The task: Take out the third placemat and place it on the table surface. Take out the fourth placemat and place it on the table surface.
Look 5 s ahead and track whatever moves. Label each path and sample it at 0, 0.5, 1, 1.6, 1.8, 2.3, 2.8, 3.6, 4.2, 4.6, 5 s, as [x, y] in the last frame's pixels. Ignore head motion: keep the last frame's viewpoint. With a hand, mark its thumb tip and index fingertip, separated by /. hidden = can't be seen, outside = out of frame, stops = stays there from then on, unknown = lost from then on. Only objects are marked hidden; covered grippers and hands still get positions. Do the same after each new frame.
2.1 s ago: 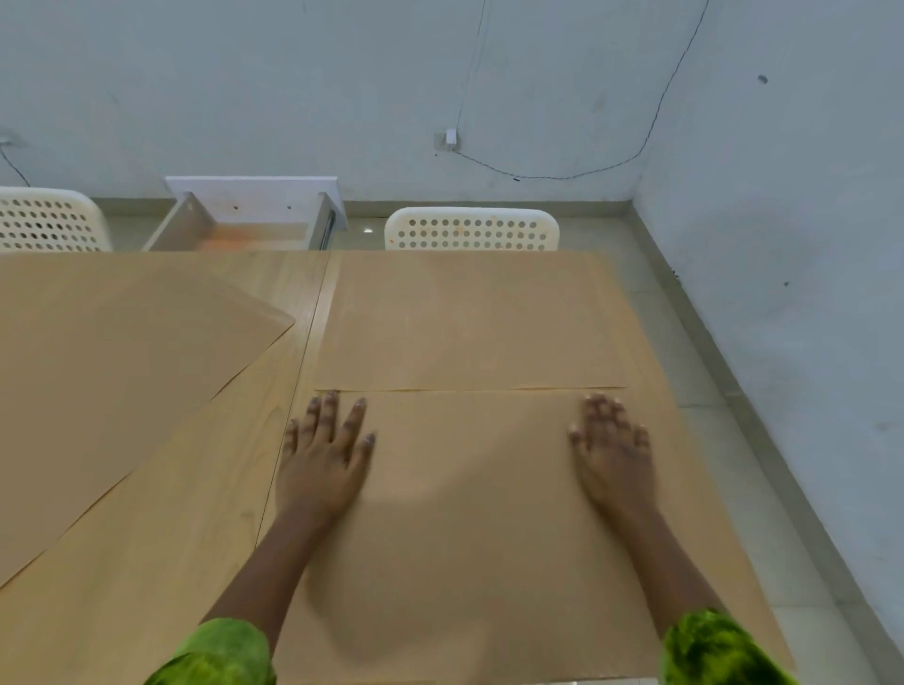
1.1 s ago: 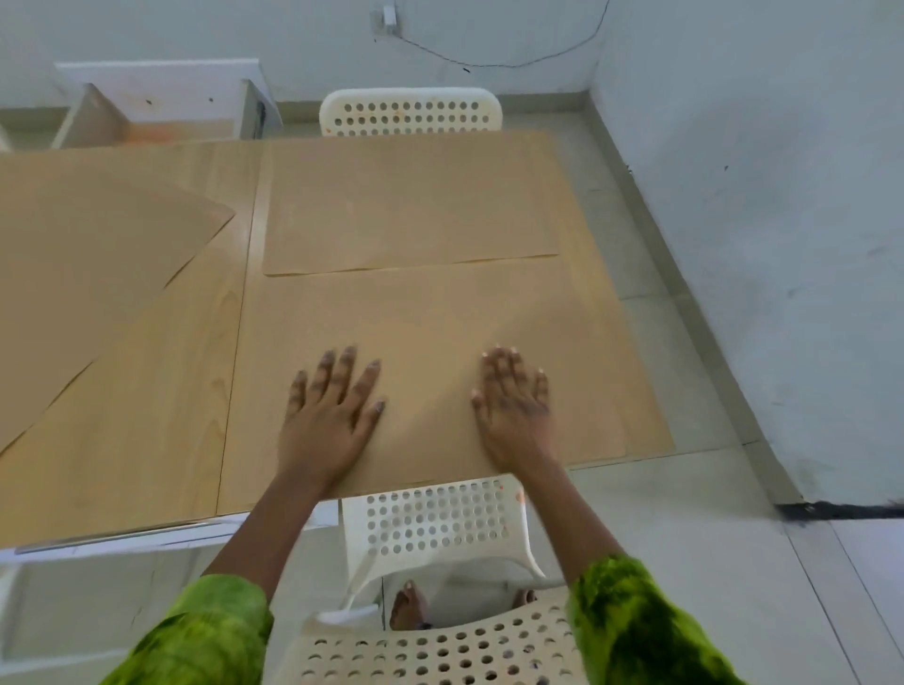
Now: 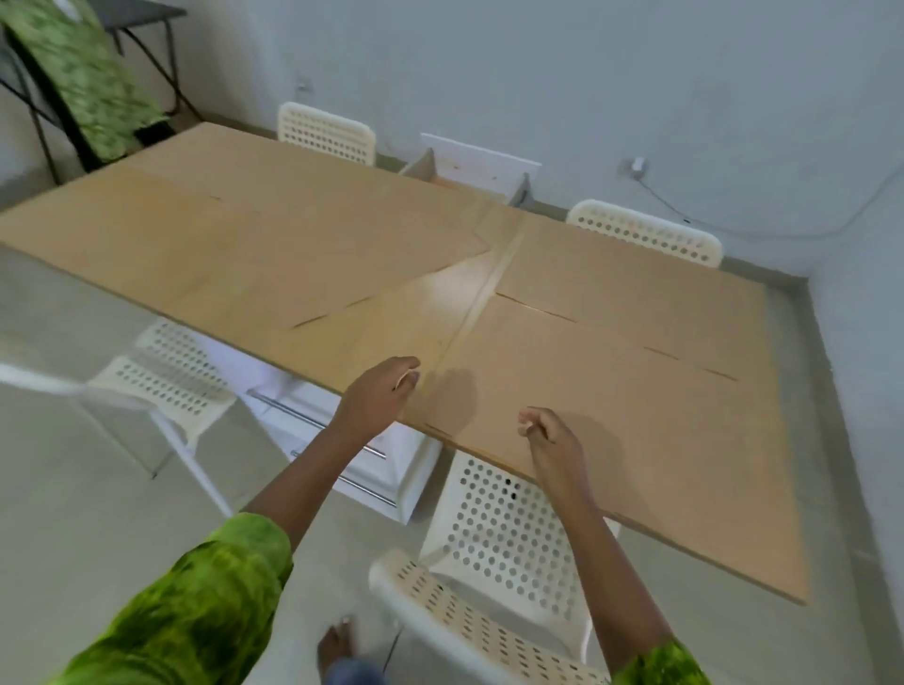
tan placemat: [353, 243] [353, 243] [353, 243] [365, 250] [367, 241] [325, 231] [231, 217] [133, 234] [125, 237] [134, 237] [140, 237]
left hand: [415, 372]/[418, 361] [245, 314]/[261, 311] [256, 273]/[258, 275] [280, 248]/[264, 266] [288, 243]/[292, 247] [227, 227]/[233, 215] [93, 188]/[116, 194] [1, 198]/[13, 173] [24, 206]/[37, 196] [38, 212]/[50, 204] [46, 207]/[56, 201]
right hand: [528, 422]/[517, 410] [368, 354]/[356, 348] [357, 276]/[347, 269] [378, 258]/[385, 251] [379, 258]/[383, 254] [402, 230]/[416, 223] [340, 217]/[337, 211] [219, 244]/[222, 238] [173, 259]/[200, 255] [179, 258]/[212, 257] [189, 255]/[222, 256]

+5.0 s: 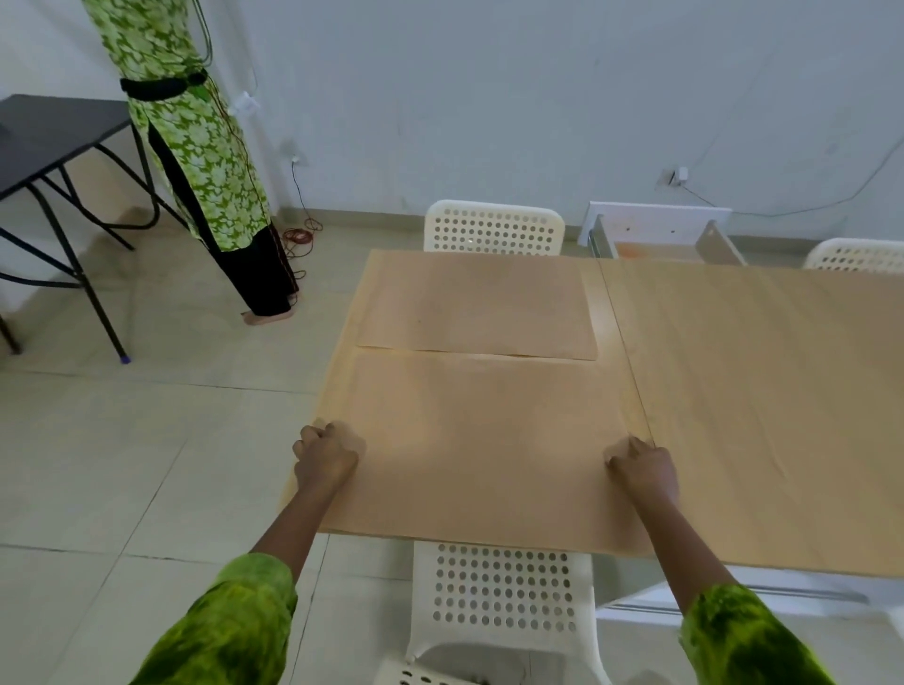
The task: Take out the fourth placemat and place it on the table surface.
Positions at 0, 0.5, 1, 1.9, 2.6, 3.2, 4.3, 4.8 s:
left hand: [347, 452]/[333, 434] [341, 450]/[326, 430] [339, 452]/[326, 428] [334, 449]/[328, 433] [448, 400]/[447, 381] [392, 379]/[380, 353] [366, 452]/[363, 423] [345, 428]/[349, 411]
right hand: [614, 458]/[631, 440] [607, 455]/[627, 436] [607, 453]/[629, 433] [611, 452]/[627, 434] [456, 383]/[458, 362] [557, 380]/[577, 358] [574, 473]/[590, 438] [514, 453]/[507, 427]

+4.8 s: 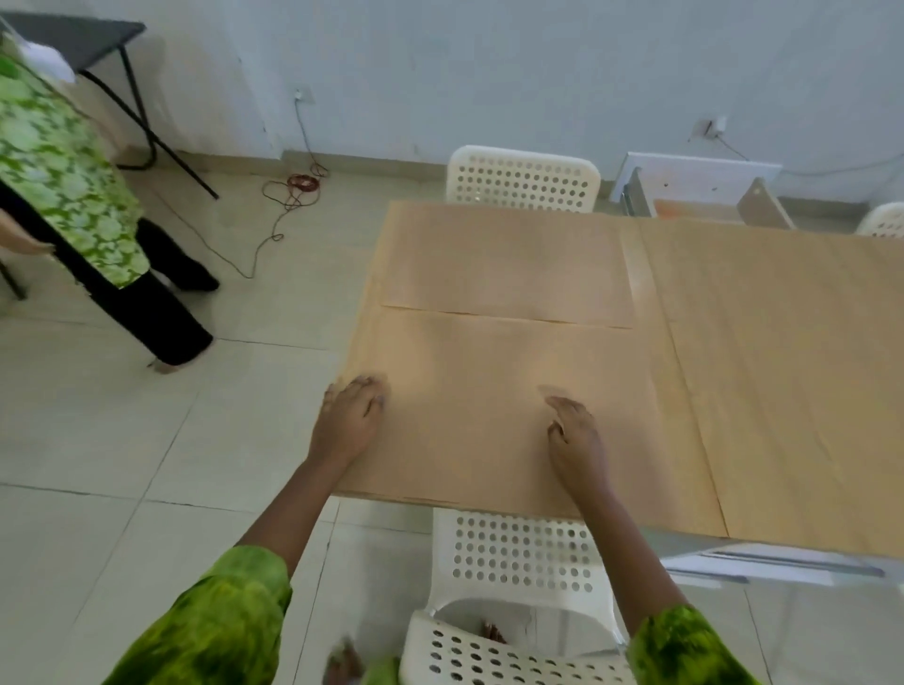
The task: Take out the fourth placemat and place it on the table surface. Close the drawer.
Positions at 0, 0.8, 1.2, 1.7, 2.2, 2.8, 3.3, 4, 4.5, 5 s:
left hand: [376, 394]/[378, 375] [146, 299]/[170, 293] [208, 179]/[224, 177] [294, 93]/[307, 94] [383, 44]/[392, 46] [521, 33]/[528, 38] [617, 41]/[622, 47] [729, 118]/[725, 125] [750, 143]/[744, 162] [787, 151]/[750, 184]
right hand: [554, 425]/[546, 397] [289, 322]/[265, 316] [321, 205]/[306, 198] [375, 123]/[362, 113] [438, 85]/[431, 75] [550, 74]/[547, 66] [619, 83]/[620, 71] [683, 142]/[689, 134] [680, 144]/[676, 151] [665, 146]/[659, 171]

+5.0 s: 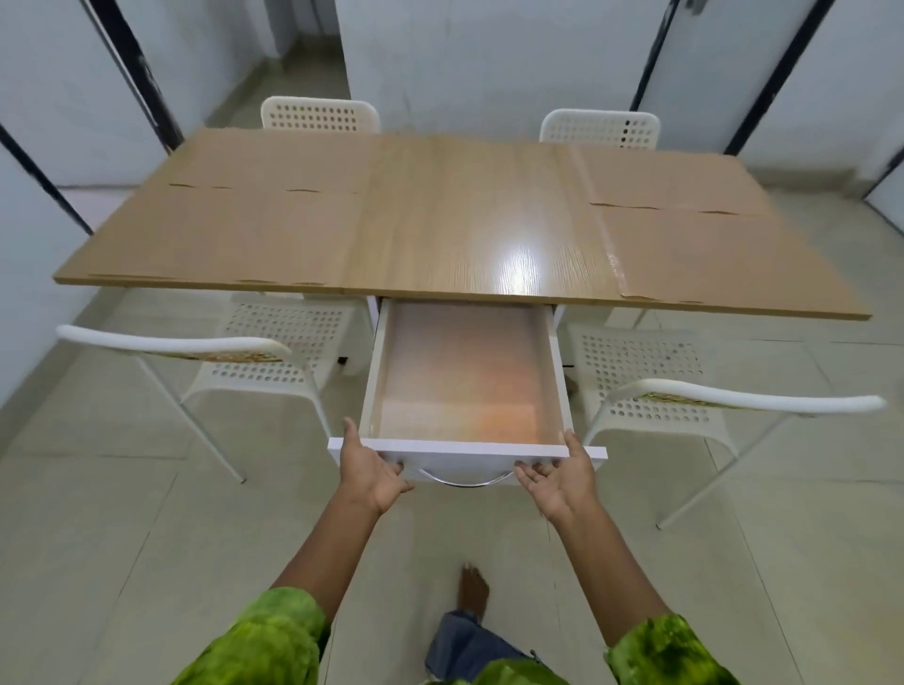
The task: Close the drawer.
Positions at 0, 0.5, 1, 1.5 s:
white drawer with metal handle: [465, 388] [465, 349] [463, 331] [461, 326]
left hand: [350, 416]/[380, 443] [375, 338]/[389, 358] [384, 286]/[390, 314] [372, 267]/[389, 300]
right hand: [562, 432]/[543, 442] [555, 355]/[538, 374] [544, 307]/[522, 323] [531, 294]/[508, 304]

